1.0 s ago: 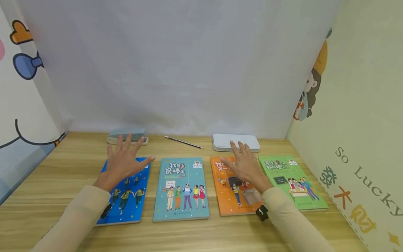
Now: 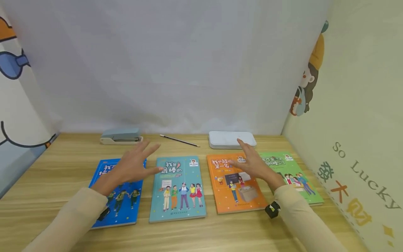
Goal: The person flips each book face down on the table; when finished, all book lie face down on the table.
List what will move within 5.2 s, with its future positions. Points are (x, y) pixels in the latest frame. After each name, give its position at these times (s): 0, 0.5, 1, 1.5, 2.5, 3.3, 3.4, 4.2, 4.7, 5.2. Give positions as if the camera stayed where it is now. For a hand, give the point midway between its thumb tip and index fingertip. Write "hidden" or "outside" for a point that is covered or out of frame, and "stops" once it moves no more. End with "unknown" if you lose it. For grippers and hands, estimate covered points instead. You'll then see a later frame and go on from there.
left hand: (162, 154) (188, 158) (212, 163) (236, 167) (264, 180) (276, 192) (277, 193) (275, 195) stops
right hand: (230, 149) (239, 150) (252, 154) (267, 155) (280, 153) (276, 155) (275, 155) (273, 154) (271, 151) (274, 147)

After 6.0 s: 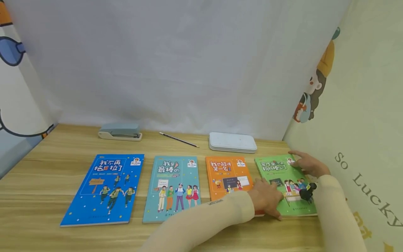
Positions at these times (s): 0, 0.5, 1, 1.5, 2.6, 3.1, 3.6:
green book: (286, 184) (288, 183) (290, 180) (295, 177) (294, 165) (290, 159) (289, 154)
left hand: (276, 204) (276, 205) (276, 204) (278, 202) (293, 181) (302, 178) (298, 175)
right hand: (282, 157) (284, 156) (286, 151) (288, 144) (300, 131) (303, 127) (300, 127)

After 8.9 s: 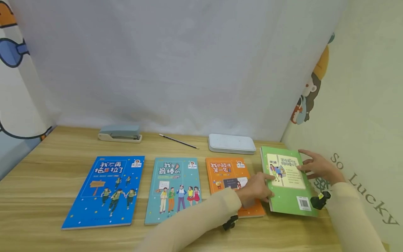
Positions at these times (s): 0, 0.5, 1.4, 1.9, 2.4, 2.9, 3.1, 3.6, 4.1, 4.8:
left hand: (267, 183) (266, 187) (269, 187) (270, 186) (257, 176) (239, 172) (233, 176) (225, 192) (223, 200) (220, 206)
right hand: (290, 156) (284, 162) (284, 165) (285, 164) (270, 153) (251, 154) (245, 156) (235, 158) (232, 157) (232, 152)

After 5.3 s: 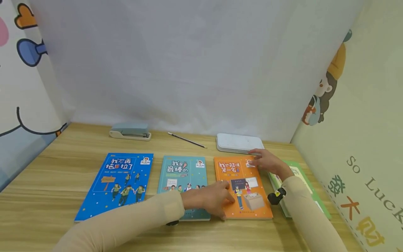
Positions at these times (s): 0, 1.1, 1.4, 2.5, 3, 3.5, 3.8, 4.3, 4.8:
orange book: (242, 187) (245, 185) (245, 174) (244, 154) (244, 151) (248, 148) (250, 149) (250, 154) (250, 153)
left hand: (227, 206) (230, 200) (239, 186) (255, 172) (248, 165) (244, 162) (245, 159) (243, 158) (240, 155)
right hand: (242, 157) (248, 151) (251, 142) (259, 127) (259, 125) (258, 122) (256, 122) (252, 118) (253, 115)

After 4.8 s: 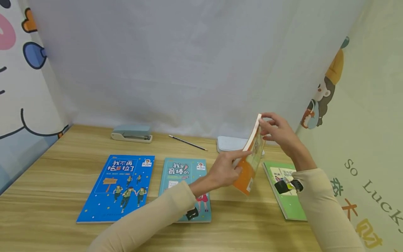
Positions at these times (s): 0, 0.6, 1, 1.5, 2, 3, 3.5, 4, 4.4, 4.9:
orange book: (251, 155) (249, 154) (249, 153) (248, 154) (248, 158) (244, 175) (244, 187) (245, 190) stops
left hand: (241, 157) (238, 153) (236, 152) (235, 151) (234, 153) (226, 175) (224, 186) (225, 189) stops
right hand: (253, 118) (256, 125) (260, 131) (258, 138) (258, 142) (254, 151) (251, 159) (250, 163) stops

